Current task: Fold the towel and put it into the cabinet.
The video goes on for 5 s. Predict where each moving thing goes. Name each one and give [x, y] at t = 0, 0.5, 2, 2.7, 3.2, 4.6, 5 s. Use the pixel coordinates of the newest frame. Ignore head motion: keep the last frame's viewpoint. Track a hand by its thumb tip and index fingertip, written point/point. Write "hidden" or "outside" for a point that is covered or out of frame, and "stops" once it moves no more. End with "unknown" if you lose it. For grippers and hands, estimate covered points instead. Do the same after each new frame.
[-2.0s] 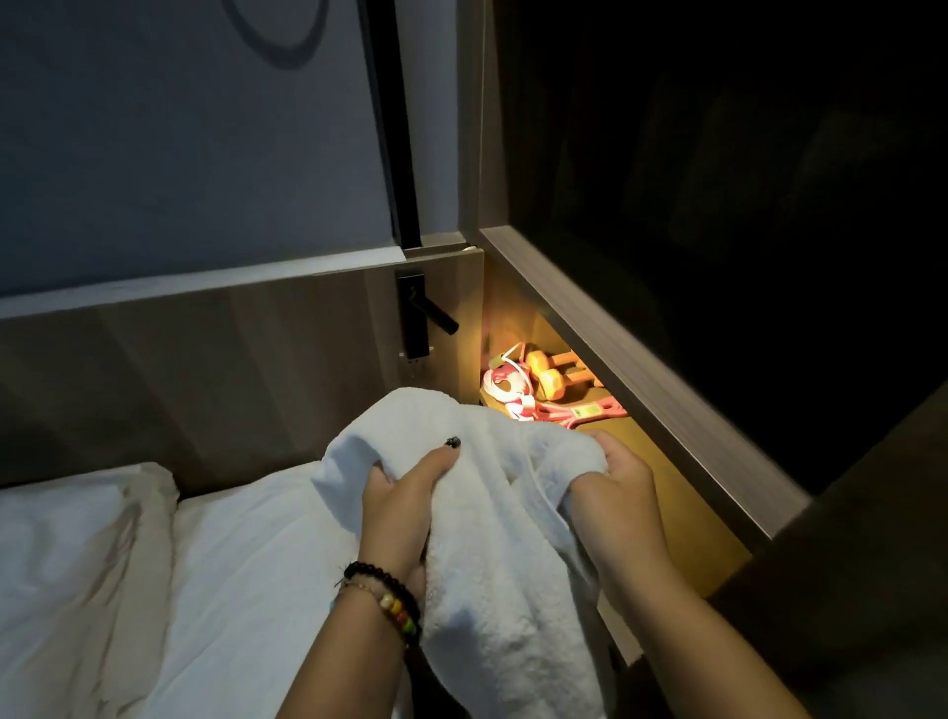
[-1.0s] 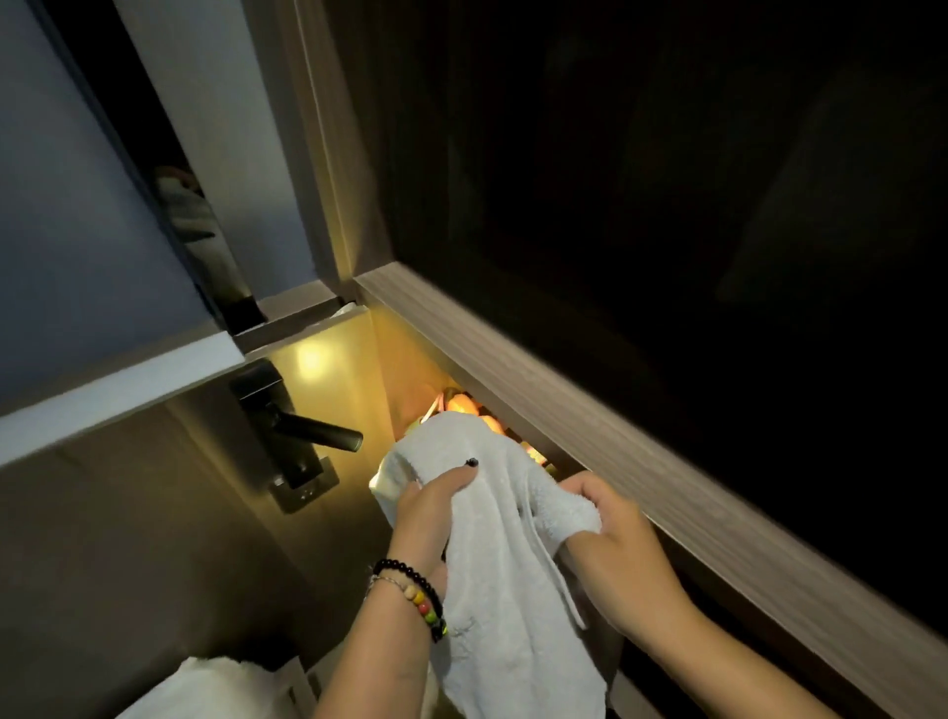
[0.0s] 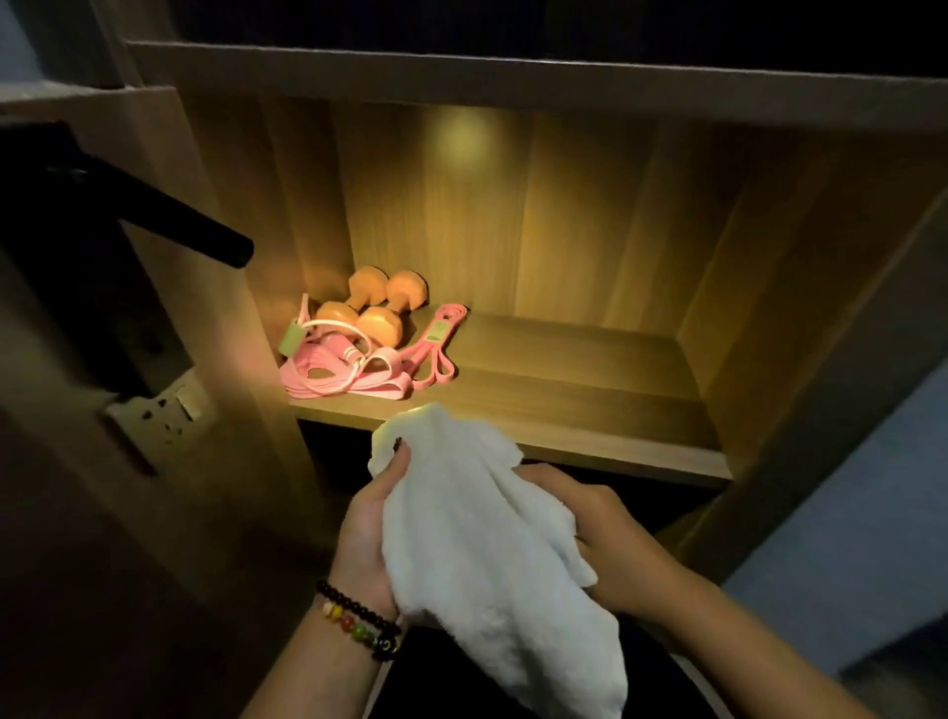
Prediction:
white towel: [489, 549] [575, 586] [684, 529] [573, 460] [544, 437] [592, 426] [552, 358]
left hand: [416, 440]/[463, 443] [524, 462]/[476, 386] [708, 358]/[696, 371] [596, 466]/[548, 404] [512, 297]/[529, 295] [562, 309]/[568, 283] [467, 268]/[475, 272]
right hand: [518, 531]/[494, 475] [635, 425]/[619, 435] [732, 470]/[717, 451] [613, 265]/[593, 269] [568, 470]/[577, 411] [672, 353]/[664, 373] [621, 197]/[628, 211]

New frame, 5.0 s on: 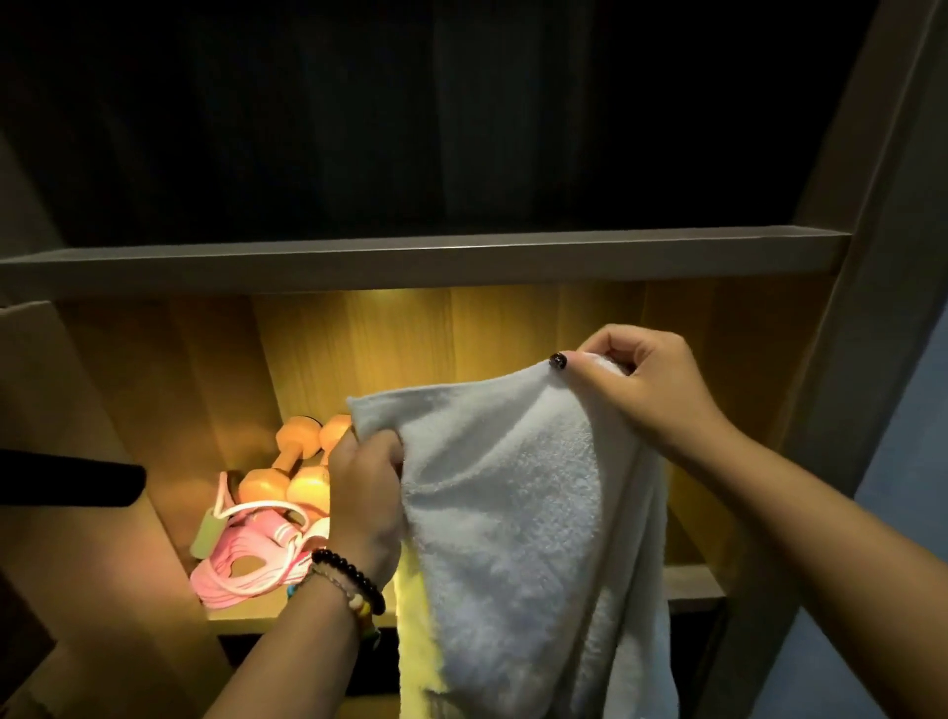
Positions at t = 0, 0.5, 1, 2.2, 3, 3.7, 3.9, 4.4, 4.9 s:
white towel: [521, 541] [544, 540] [608, 527] [477, 545] [563, 555] [552, 576] [565, 564] [596, 589] [570, 574]
left hand: [410, 448]/[419, 451] [552, 426]/[521, 441] [483, 350]/[499, 373] [398, 319]/[410, 374] [530, 412]/[514, 408] [444, 475]/[417, 491] [445, 452]/[429, 457] [542, 434]/[544, 448] [430, 399]/[424, 405]
right hand: [555, 360]/[565, 371] [559, 343]/[560, 381] [647, 503]/[640, 514] [475, 460]/[480, 455] [537, 365]/[525, 355] [656, 421]/[644, 411] [623, 375]/[605, 366] [606, 415]/[589, 413] [649, 403]/[651, 406]

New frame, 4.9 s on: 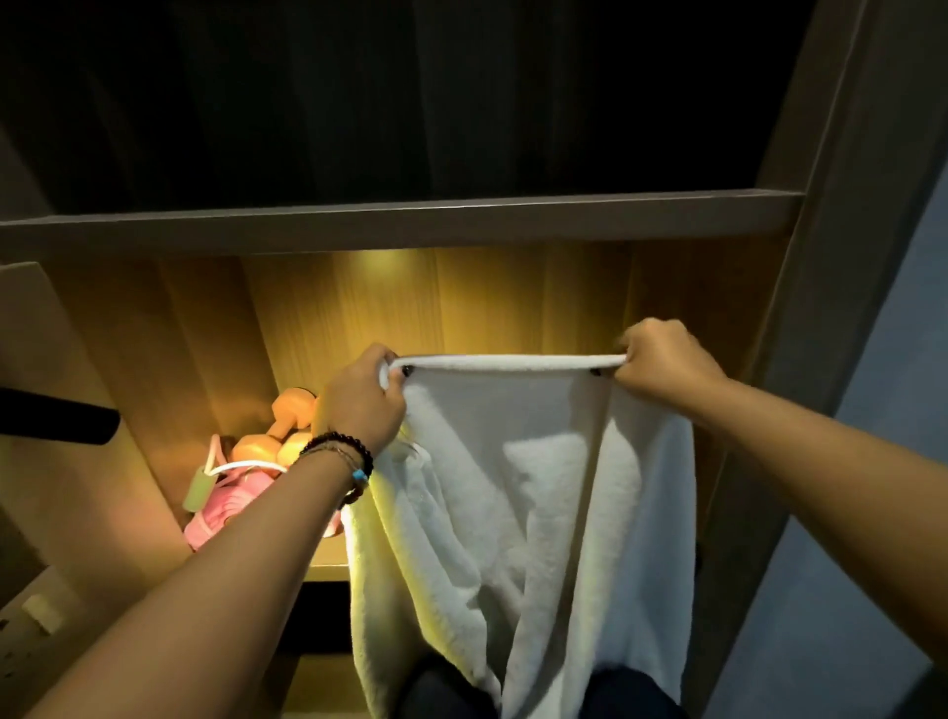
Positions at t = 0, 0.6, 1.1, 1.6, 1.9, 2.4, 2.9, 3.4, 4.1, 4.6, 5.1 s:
white towel: [526, 526] [557, 524] [518, 521] [551, 551] [534, 652] outside outside outside outside outside outside
left hand: [397, 360]/[392, 367] [500, 377]/[517, 369] [396, 379]/[401, 382] [503, 500]/[487, 436] [507, 576]/[517, 592] [431, 650]/[442, 680] [512, 712]/outside [429, 677]/[439, 698] outside/[503, 710] [453, 673]/[396, 655] [445, 710]/[436, 684]
right hand: [612, 367]/[613, 370] [519, 364]/[546, 367] [595, 425]/[594, 412] [588, 451]/[590, 442] [552, 595]/[559, 588] [643, 660]/[645, 679] [529, 657]/[592, 668] [639, 612]/[633, 606] [571, 705]/[574, 685] [611, 641]/[599, 616] outside

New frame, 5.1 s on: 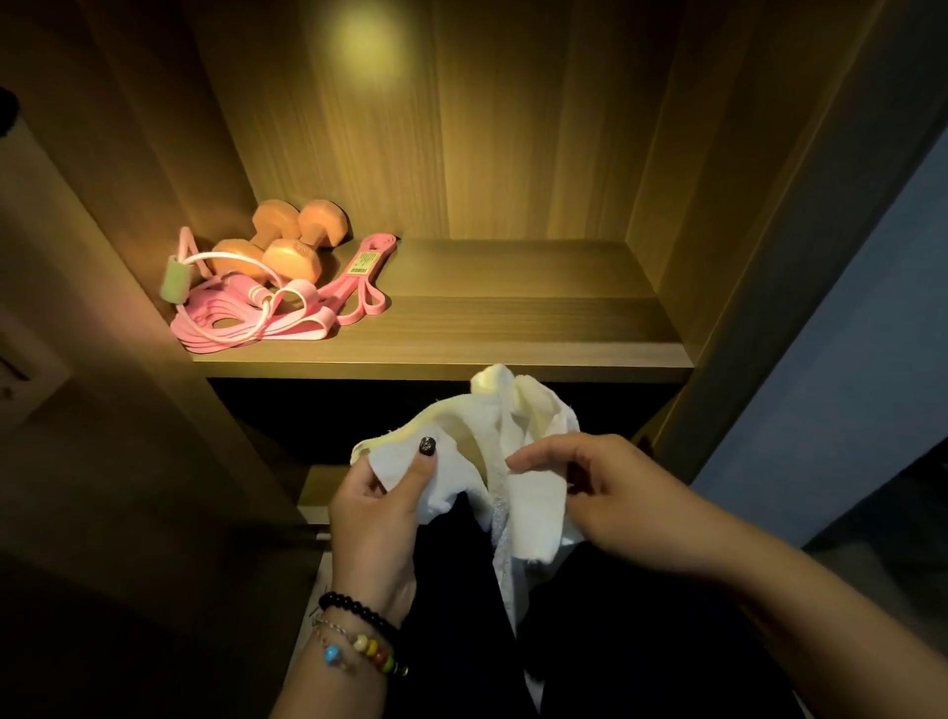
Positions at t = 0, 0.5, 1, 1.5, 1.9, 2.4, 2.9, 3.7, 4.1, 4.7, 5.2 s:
white towel: [489, 467] [502, 500] [525, 518] [500, 442] [554, 153] outside outside outside outside [476, 32] [394, 204]
left hand: [437, 450]/[429, 439] [468, 465]/[488, 445] [448, 451]/[486, 455] [437, 320]/[458, 317] outside unknown
right hand: [565, 501]/[501, 469] [494, 450]/[515, 471] [468, 455]/[497, 454] [506, 365]/[501, 353] outside unknown

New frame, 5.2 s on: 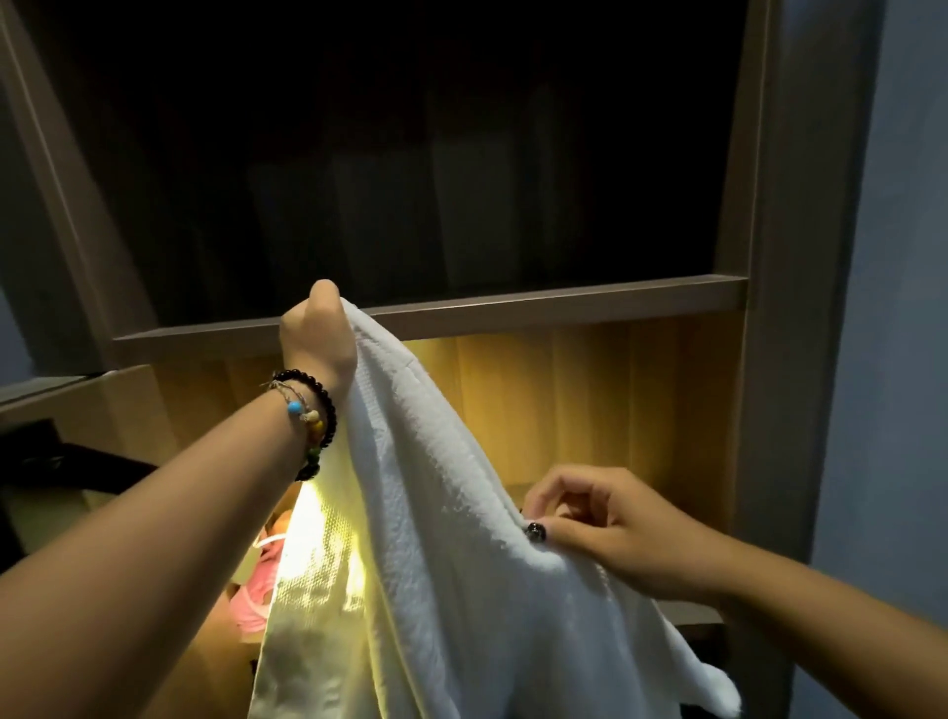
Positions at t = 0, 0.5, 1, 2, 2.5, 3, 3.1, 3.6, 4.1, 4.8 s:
white towel: [452, 571] [405, 681] [444, 622] outside [472, 677] [489, 596] [511, 587] [520, 623] [535, 699] [522, 660]
left hand: [325, 290]/[335, 321] [308, 354]/[329, 379] [307, 388]/[313, 404] [515, 608]/[510, 625] [472, 477]/[462, 509] [403, 409]/[396, 431] [409, 413]/[401, 435] [408, 506]/[383, 533] [542, 591]/[539, 537] [457, 535]/[454, 552]
right hand: [527, 525]/[521, 519] [461, 663]/[482, 680] [563, 521]/[565, 522] [543, 633]/[558, 629] [521, 595]/[528, 566] [598, 445]/[590, 454] [616, 424]/[611, 429] [627, 447]/[608, 430] [552, 510]/[530, 498] [645, 572]/[635, 568]

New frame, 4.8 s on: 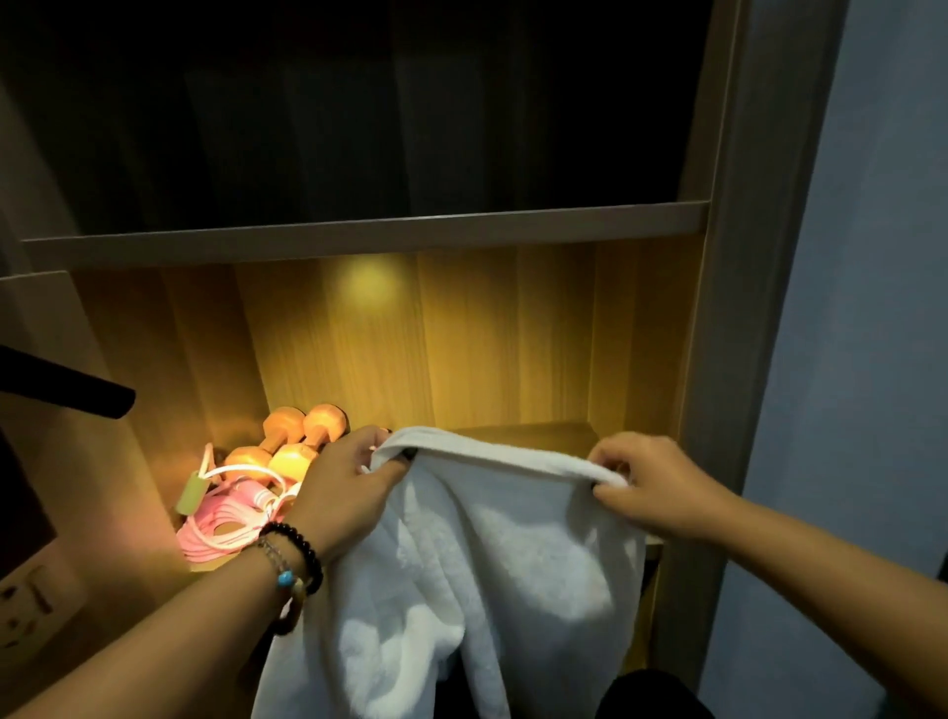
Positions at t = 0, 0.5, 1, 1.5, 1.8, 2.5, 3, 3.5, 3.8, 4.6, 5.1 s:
white towel: [467, 563] [431, 590] [431, 597] [479, 598] [485, 610] [518, 627] [449, 674] [441, 670] [489, 661] [541, 594] [486, 626]
left hand: [407, 449]/[403, 465] [392, 441]/[391, 458] [393, 459]/[401, 462] [431, 481]/[439, 479] [441, 505]/[443, 500] [475, 532]/[466, 560] [467, 541]/[463, 570] [458, 543]/[457, 566] [484, 583]/[452, 603] [467, 468]/[461, 491] [508, 488]/[483, 487]
right hand: [590, 484]/[581, 480] [592, 544]/[587, 564] [546, 600]/[553, 593] [652, 525]/[640, 517] [688, 496]/[679, 488] [723, 528]/[708, 523] [496, 620]/[503, 582] [504, 611]/[499, 604] [589, 572]/[569, 553] [634, 485]/[639, 493] [500, 582]/[504, 593]

